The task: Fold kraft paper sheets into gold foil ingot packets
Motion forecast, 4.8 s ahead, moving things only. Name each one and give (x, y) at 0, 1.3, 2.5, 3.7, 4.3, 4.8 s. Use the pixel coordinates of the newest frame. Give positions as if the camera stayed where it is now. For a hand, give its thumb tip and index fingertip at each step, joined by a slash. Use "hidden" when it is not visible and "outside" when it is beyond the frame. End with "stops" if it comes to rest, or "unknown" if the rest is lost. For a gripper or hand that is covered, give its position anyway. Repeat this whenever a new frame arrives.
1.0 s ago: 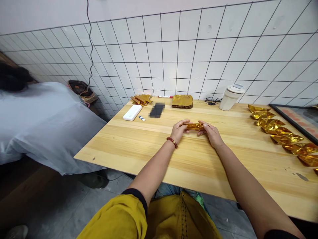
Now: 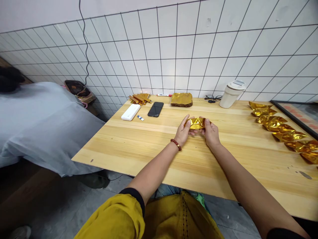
left hand: (192, 120)/(189, 113) (187, 118)/(190, 118) (189, 126)/(188, 118) (187, 118)/(189, 116) (193, 121)/(193, 117) (189, 119)/(192, 118)
right hand: (206, 119)/(199, 118) (201, 121)/(197, 119) (195, 126)/(197, 119) (205, 120)/(199, 119) (209, 118)/(201, 124) (206, 120)/(199, 128)

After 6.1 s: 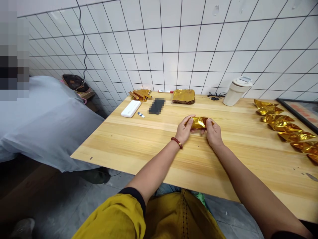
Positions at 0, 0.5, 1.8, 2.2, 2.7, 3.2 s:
left hand: (194, 117)/(196, 115) (191, 116)/(190, 113) (196, 120)/(191, 115) (194, 119)/(191, 113) (200, 126)/(199, 115) (193, 118)/(191, 113)
right hand: (207, 119)/(199, 122) (208, 118)/(200, 119) (207, 119)/(212, 118) (206, 119)/(200, 120) (210, 116)/(205, 122) (205, 119)/(199, 120)

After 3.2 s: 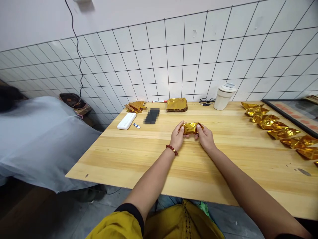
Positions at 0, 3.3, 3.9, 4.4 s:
gold foil paper ingot: (191, 128) outside hidden hidden
left hand: (186, 126)/(185, 121) (183, 126)/(182, 125) (179, 120)/(180, 118) (177, 113)/(179, 106)

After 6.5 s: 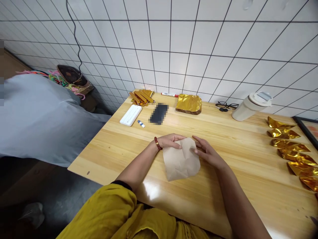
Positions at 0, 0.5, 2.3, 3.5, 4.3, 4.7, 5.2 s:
kraft-backed gold foil sheet: (181, 159) (192, 173) (183, 202) (197, 142) stops
left hand: (183, 150)/(192, 144) (177, 180)/(187, 180) (175, 188)/(179, 181) (187, 148)/(194, 141) (184, 141)/(188, 138) (181, 142)/(187, 142) (180, 144)/(187, 144)
right hand: (193, 150)/(191, 136) (209, 199)/(202, 194) (210, 206)/(210, 203) (209, 156)/(219, 141) (208, 147)/(210, 139) (211, 149)/(208, 146) (210, 146)/(210, 145)

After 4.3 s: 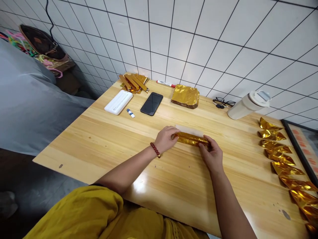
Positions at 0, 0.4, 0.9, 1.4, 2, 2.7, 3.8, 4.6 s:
left hand: (177, 136)/(181, 133) (173, 137)/(179, 137) (172, 139)/(179, 139) (181, 144)/(190, 139) (188, 155)/(191, 143) (186, 154)/(187, 140) (187, 154)/(184, 138) (184, 153)/(184, 138)
right hand: (200, 144)/(203, 136) (204, 146)/(201, 143) (202, 143)/(202, 142) (199, 143)/(199, 143) (193, 150)/(188, 144) (186, 154)/(189, 142) (186, 154)/(192, 141) (179, 151)/(185, 138)

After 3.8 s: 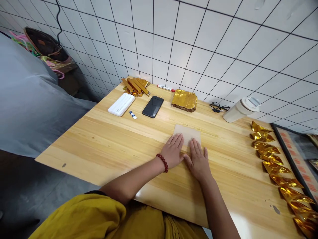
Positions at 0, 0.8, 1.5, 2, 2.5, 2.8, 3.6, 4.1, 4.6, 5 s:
kraft-backed gold foil sheet: (187, 136) (188, 136) (190, 139) (189, 141) (189, 140) (191, 142) (191, 145) (192, 145) (191, 144) (188, 144)
left hand: (186, 154)/(184, 139) (184, 153)/(184, 139) (181, 150)/(182, 139) (179, 147)/(182, 140) (198, 161)/(194, 145) (189, 148)/(182, 133) (188, 140)/(188, 127) (193, 149)/(184, 131) stops
right hand: (186, 154)/(191, 143) (179, 151)/(185, 139) (189, 158)/(193, 148) (181, 164)/(186, 146) (185, 165)/(189, 149) (183, 167)/(189, 151) (181, 171)/(189, 160) (182, 171)/(187, 160) (196, 154)/(199, 148) (190, 162)/(192, 153)

